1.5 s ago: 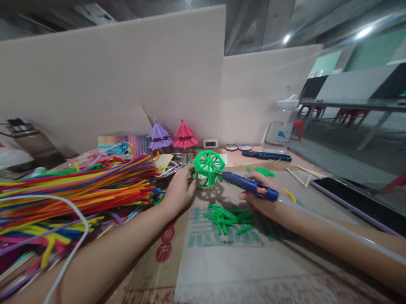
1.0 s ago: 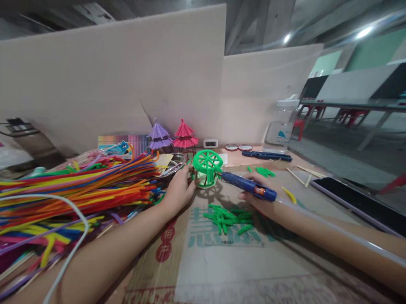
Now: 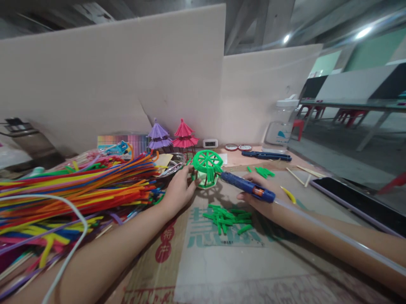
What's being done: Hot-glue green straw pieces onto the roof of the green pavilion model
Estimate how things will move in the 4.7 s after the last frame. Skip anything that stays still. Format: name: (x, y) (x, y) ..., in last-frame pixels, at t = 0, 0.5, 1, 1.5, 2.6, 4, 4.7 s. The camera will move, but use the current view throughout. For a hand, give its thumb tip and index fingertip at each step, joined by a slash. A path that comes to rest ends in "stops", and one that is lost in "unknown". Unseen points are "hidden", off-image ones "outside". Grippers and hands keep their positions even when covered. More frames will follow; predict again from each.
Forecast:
blue hot glue gun: (247, 187) (249, 188) (251, 184) (240, 143) (233, 150) stops
short green straw piece: hidden hidden hidden hidden (231, 211) (223, 172) (222, 173)
right hand: (237, 194)/(240, 185) (238, 194)/(239, 185) (238, 189)/(243, 182) (237, 149)/(238, 155) (235, 213)/(234, 211) (226, 178)/(234, 187) (226, 179)/(231, 188)

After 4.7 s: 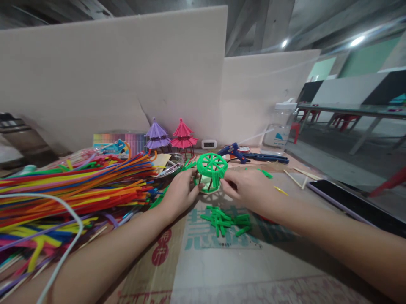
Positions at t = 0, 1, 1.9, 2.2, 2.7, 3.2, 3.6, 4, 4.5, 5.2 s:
right hand: (225, 181)/(230, 189) (225, 186)/(222, 184) (223, 190)/(225, 184) (223, 184)/(224, 177) (220, 184)/(223, 182) (221, 192)/(215, 176) (225, 188)/(214, 175) (227, 184)/(218, 166) (227, 185)/(216, 172) (229, 179)/(231, 179)

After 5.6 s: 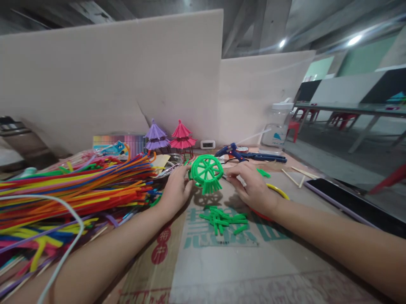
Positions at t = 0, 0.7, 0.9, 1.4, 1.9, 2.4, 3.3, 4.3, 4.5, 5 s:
green pavilion model: (206, 172) (208, 176) (206, 173) (209, 175) (211, 177) (209, 175) (207, 173) (213, 177) stops
left hand: (192, 181)/(194, 170) (193, 181)/(195, 171) (192, 181)/(194, 170) (192, 183)/(196, 172) (195, 183)/(199, 171) (195, 182)/(197, 172) (194, 182)/(196, 171) (200, 184)/(202, 174) (199, 184)/(201, 174) (197, 184)/(199, 175)
right hand: (229, 177)/(227, 179) (226, 181)/(225, 185) (230, 170)/(232, 174) (228, 165)/(235, 174) (219, 183)/(220, 186) (224, 170)/(233, 180) (241, 145)/(243, 159) (231, 179)/(230, 181) (231, 177)/(230, 180) (233, 152)/(236, 163)

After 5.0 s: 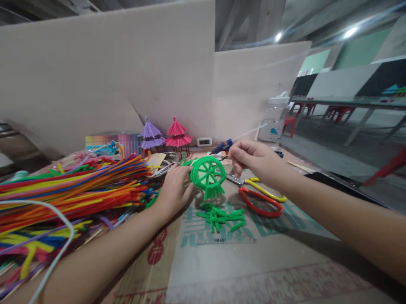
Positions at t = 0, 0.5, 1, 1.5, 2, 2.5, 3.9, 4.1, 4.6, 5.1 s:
green pavilion model: (206, 175) (207, 176) (208, 176) (208, 175) (205, 173) (204, 170) (202, 171) (201, 172) (201, 172) (195, 169)
left hand: (193, 182)/(195, 173) (193, 183)/(196, 172) (195, 184)/(197, 172) (193, 183)/(195, 173) (194, 181)/(195, 172) (194, 180)/(195, 173) (194, 180)/(193, 176) (193, 180)/(193, 176) (192, 177)/(194, 176) (188, 170)/(194, 168)
right hand: (228, 148)/(231, 159) (224, 177)/(220, 179) (225, 175)/(225, 180) (230, 162)/(227, 169) (226, 176)/(220, 177) (223, 170)/(224, 177) (248, 163)/(242, 162) (247, 164)/(245, 167) stops

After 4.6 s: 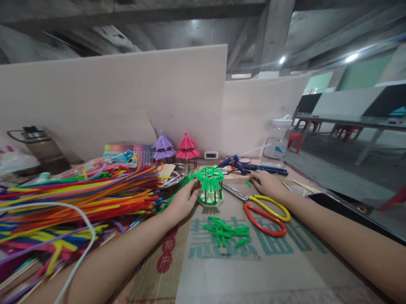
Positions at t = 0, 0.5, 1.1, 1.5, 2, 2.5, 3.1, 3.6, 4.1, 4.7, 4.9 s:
green pavilion model: (209, 185) (204, 182) (207, 183) (204, 178) (202, 177) (206, 180) (211, 185) (212, 185) (211, 185) (209, 179) (209, 179)
blue hot glue gun: (233, 163) (233, 163) (233, 163) (233, 163) (233, 163) (233, 163) (233, 163) (231, 163) (238, 160) (251, 182) (250, 187)
left hand: (201, 190)/(203, 189) (198, 182)/(203, 180) (200, 185)/(204, 182) (198, 181)/(201, 185) (198, 180)/(200, 185) (200, 184)/(200, 181) (205, 193)/(203, 187) (206, 194)/(203, 189) (205, 194)/(202, 189) (200, 190)/(200, 183) (200, 190)/(199, 183)
right hand: (253, 179)/(249, 182) (253, 180)/(249, 183) (253, 180)/(250, 182) (253, 180)/(250, 182) (253, 180)/(250, 183) (252, 180)/(250, 183) (250, 169)/(246, 163) (234, 170)/(235, 167) (237, 167)/(239, 169) (243, 188)/(242, 192) (238, 195)/(246, 195)

